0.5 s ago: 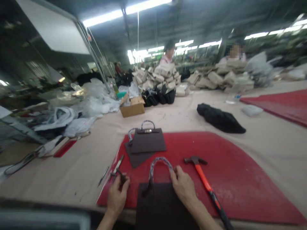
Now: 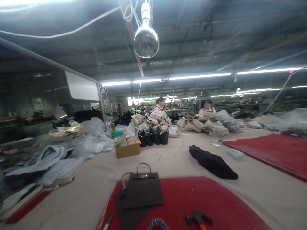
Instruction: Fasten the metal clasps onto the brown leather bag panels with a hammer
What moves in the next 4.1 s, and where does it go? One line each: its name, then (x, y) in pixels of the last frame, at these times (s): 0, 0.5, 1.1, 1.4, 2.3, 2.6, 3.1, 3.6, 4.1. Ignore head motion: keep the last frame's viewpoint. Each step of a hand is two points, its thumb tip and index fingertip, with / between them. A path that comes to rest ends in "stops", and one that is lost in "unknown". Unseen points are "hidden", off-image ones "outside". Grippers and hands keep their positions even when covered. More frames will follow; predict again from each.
claw hammer with orange and black handle: (203, 226) (203, 226) (203, 226) (203, 226) (203, 226) (203, 226) (203, 226) (203, 226) outside

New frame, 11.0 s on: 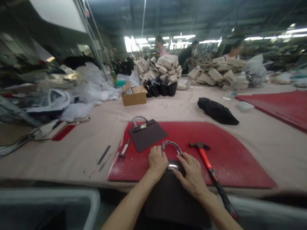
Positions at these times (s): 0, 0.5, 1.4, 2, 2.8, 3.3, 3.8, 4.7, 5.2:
brown leather bag panel with metal clasp: (174, 192) (180, 199) (176, 190) (180, 194) stops
two-pronged metal punch: (125, 149) (125, 149) (125, 149) (125, 149) (125, 149) (128, 149) (138, 158) (148, 173) (147, 176)
left hand: (163, 154)/(162, 150) (159, 181)/(158, 167) (161, 189)/(158, 169) (153, 180)/(151, 166) (111, 150)/(108, 150) (128, 155)/(123, 158) (145, 164)/(143, 159) (155, 175)/(156, 171) (154, 176)/(156, 173)
right hand: (177, 171)/(178, 159) (179, 177)/(178, 164) (162, 183)/(164, 166) (162, 179)/(164, 165) (161, 180)/(164, 165) (161, 187)/(164, 166) stops

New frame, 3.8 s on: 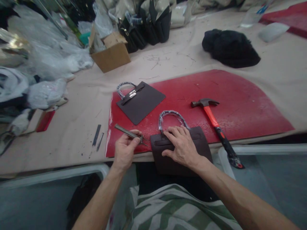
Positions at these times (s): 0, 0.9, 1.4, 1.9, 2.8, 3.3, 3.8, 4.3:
claw hammer with orange and black handle: (215, 125) (215, 125) (215, 125) (215, 125) (215, 125) (215, 125) (215, 123) (207, 151)
two-pronged metal punch: (129, 133) (145, 145) (143, 149) (145, 144) (146, 145) (152, 142) (156, 139) (158, 137)
left hand: (139, 137)/(137, 131) (153, 145)/(153, 142) (152, 147)/(153, 144) (153, 144)/(155, 141) (153, 144)/(155, 141) (156, 143)/(159, 140) stops
right hand: (162, 152)/(164, 133) (163, 152)/(164, 133) (162, 152)/(164, 133) (163, 151)/(163, 133) (162, 151)/(163, 132) (165, 148)/(164, 132) (215, 129)/(219, 129) (212, 156)/(219, 162)

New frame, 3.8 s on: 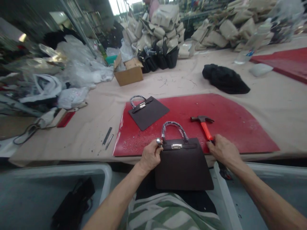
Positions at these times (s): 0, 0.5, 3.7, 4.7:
claw hammer with orange and black handle: (209, 137) (196, 149) (221, 145) (221, 145)
brown leather bag panel with metal clasp: (183, 164) (183, 164) (180, 167) (174, 163)
two-pronged metal punch: (159, 142) (161, 141) (177, 141) (172, 143)
left hand: (160, 147)/(162, 144) (160, 148)/(163, 146) (184, 139)/(184, 140) (178, 146)/(180, 143)
right hand: (209, 141)/(213, 142) (198, 150)/(204, 157) (186, 150)/(188, 140) (192, 156)/(193, 141)

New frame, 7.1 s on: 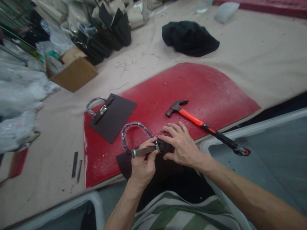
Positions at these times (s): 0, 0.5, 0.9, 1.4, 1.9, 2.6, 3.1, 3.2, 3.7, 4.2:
claw hammer with orange and black handle: (201, 124) (201, 124) (201, 124) (201, 124) (201, 124) (225, 115) hidden (209, 167) (189, 122) (196, 128)
two-pronged metal punch: (144, 151) (144, 150) (144, 146) (147, 147) (152, 147) (159, 141) (159, 140) (159, 144) (158, 141) (112, 141)
left hand: (155, 149)/(155, 145) (154, 149)/(154, 145) (154, 147)/(155, 143) (156, 147)/(157, 143) (158, 148)/(160, 144) (159, 148)/(162, 147) (160, 148)/(162, 147) (160, 148)/(162, 147) (160, 147)/(162, 147) (121, 142)/(125, 138)
right hand: (165, 157)/(159, 137) (165, 157)/(159, 137) (164, 158)/(159, 137) (165, 158)/(159, 137) (178, 138)/(176, 127) (214, 137)/(222, 151) unknown

